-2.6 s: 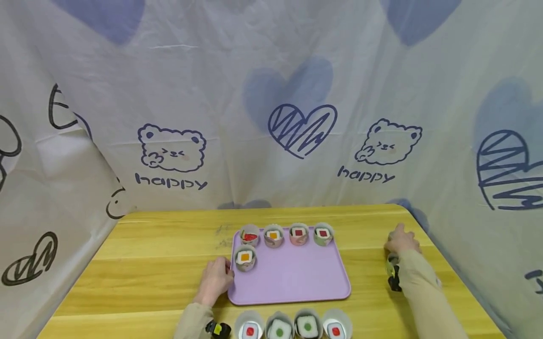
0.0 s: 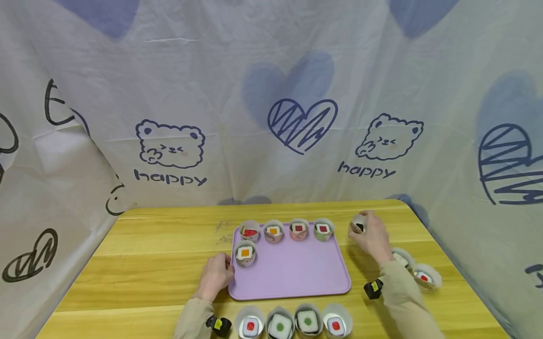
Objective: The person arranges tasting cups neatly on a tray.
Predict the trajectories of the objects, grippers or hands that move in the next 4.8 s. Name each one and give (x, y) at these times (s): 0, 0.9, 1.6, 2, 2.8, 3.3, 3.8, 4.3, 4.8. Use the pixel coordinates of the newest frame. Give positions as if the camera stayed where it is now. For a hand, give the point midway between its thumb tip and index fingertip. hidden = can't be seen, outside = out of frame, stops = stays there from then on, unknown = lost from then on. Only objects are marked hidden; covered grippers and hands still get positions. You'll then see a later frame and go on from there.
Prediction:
tasting cup with black-topped sushi: (359, 224) (332, 229) (311, 233) (302, 235) (289, 240) (282, 242) (277, 244) (276, 247) (275, 252)
right hand: (350, 219) (323, 222) (303, 229) (294, 232) (281, 236) (276, 239) (272, 242) (270, 244) (270, 246)

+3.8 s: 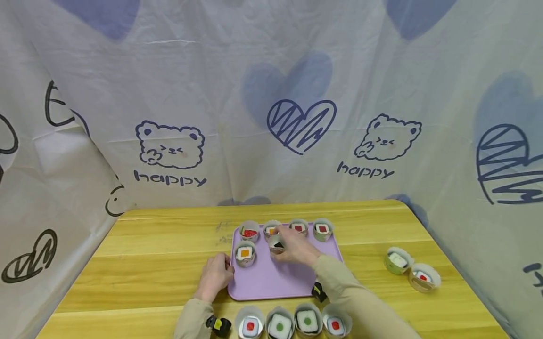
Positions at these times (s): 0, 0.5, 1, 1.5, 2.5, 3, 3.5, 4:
right hand: (271, 242) (270, 244) (270, 246) (270, 247) (274, 242) (319, 236) (372, 236) (378, 241)

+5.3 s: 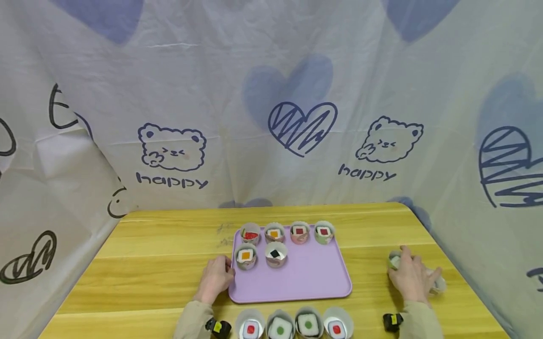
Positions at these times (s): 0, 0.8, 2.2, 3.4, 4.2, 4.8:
green tasting cup with white sushi: (398, 262) (394, 259) (392, 252) (376, 249) (349, 244) (337, 243)
right hand: (388, 254) (383, 255) (383, 246) (365, 241) (340, 237) (328, 237)

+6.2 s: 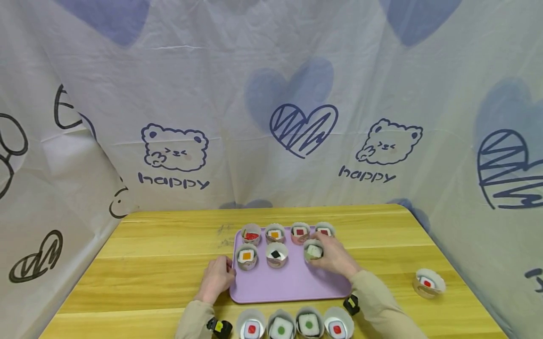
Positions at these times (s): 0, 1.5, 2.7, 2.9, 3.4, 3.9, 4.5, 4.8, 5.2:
right hand: (306, 246) (301, 248) (331, 240) (343, 241) (369, 237) (401, 240) (412, 249) (414, 253) (415, 261)

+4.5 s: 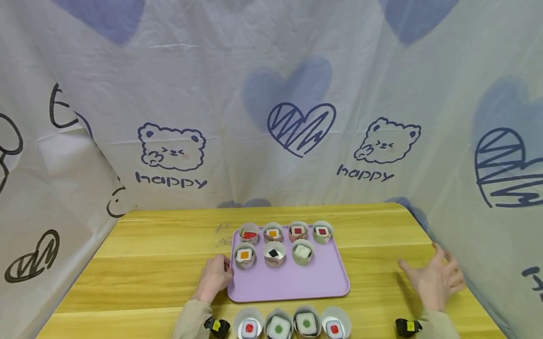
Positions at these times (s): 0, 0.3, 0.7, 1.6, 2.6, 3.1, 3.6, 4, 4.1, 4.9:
tasting cup with red-dot sushi: (426, 281) (426, 281) (426, 281) (426, 281) (424, 277) (423, 273) (422, 267) (420, 262) (416, 260) (385, 249)
right hand: (410, 248) (411, 251) (413, 260) (415, 269) (416, 271) (413, 267) (412, 261) (408, 255) (405, 253) (375, 243)

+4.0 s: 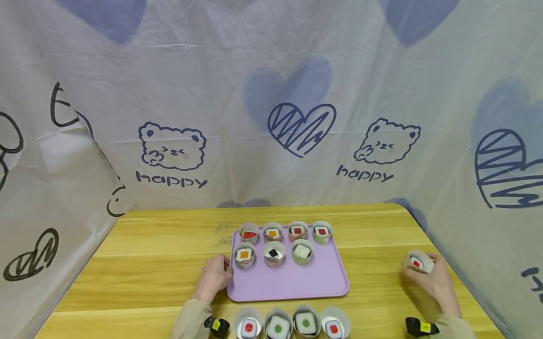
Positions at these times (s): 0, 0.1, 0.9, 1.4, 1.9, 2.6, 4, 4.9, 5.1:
tasting cup with red-dot sushi: (419, 263) (416, 261) (385, 250) (362, 246) (346, 248) (334, 252) (328, 254) stops
right hand: (408, 256) (405, 254) (375, 244) (353, 242) (337, 244) (326, 247) (321, 251) stops

